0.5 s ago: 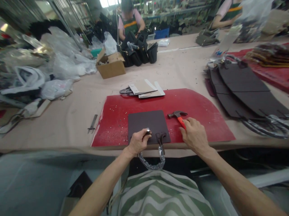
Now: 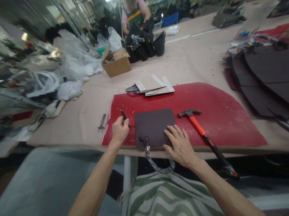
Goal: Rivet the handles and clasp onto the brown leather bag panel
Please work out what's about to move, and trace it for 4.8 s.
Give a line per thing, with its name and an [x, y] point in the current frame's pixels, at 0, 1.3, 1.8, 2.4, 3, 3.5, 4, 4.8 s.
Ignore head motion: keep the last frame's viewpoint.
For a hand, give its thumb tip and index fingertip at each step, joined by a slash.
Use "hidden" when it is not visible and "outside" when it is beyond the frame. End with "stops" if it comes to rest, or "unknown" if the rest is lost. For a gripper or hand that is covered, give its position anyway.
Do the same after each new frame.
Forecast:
claw hammer with orange and black handle: [203, 134] [203, 134] [203, 134] [203, 134] [203, 134] [203, 134] [201, 131] [197, 128]
flat dark metal punch: [125, 116] [123, 125] stops
thin silver hole punch: hidden hidden hidden [100, 115] [149, 129] [151, 130] [153, 132] [157, 133]
left hand: [129, 120]/[129, 121] [106, 118]/[105, 117] [105, 118]/[103, 117] [103, 112]/[104, 112] [152, 128]/[150, 128] [153, 130]/[153, 130] [154, 133]/[156, 133] [157, 136]/[159, 136]

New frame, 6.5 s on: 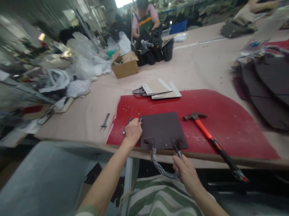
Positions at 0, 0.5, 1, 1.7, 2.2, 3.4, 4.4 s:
brown leather panel with clasp and handle: [156, 87] [156, 87] [156, 87] [160, 86] [161, 86] [163, 139] [165, 127]
thin silver hole punch: [140, 121] [126, 130] [130, 128] [137, 119] [138, 116] [140, 124] [139, 124]
left hand: [140, 123]/[140, 122] [139, 127]/[138, 127] [138, 127]/[139, 127] [137, 126]/[139, 126] [138, 126]/[139, 126] [140, 123]/[138, 124] [115, 120]/[108, 124]

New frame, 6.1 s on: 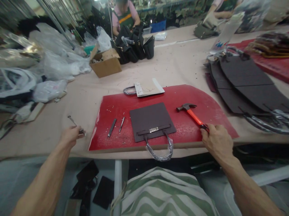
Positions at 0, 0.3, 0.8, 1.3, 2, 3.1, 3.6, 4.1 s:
brown leather panel with clasp and handle: [152, 122] [152, 122] [152, 127] [153, 127] [158, 130] hidden [155, 132] [156, 130]
two-pronged metal punch: [76, 125] [113, 119] [132, 129] [130, 130] [128, 131] [130, 133] stops
left hand: [83, 124]/[83, 128] [117, 121]/[116, 122] [138, 129]/[137, 128] [136, 131]/[136, 130] [133, 133]/[134, 131] [135, 137]/[137, 135] [135, 137]/[136, 136] [135, 140]/[137, 136]
right hand: [200, 129]/[204, 127] [173, 145]/[172, 145] [177, 148]/[173, 156] [149, 141]/[143, 150] [146, 152]/[144, 154] unknown

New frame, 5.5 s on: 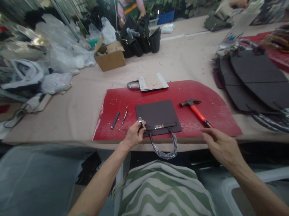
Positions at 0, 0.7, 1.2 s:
claw hammer with orange and black handle: [203, 119] [204, 102] [168, 130]
right hand: [202, 133]/[200, 133] [194, 111]/[194, 119] [173, 126]/[181, 133]

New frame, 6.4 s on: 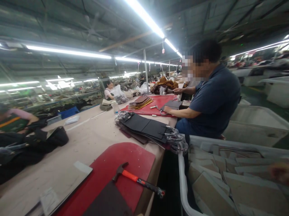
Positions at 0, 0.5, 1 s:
brown leather panel with clasp and handle: [107, 204] outside outside

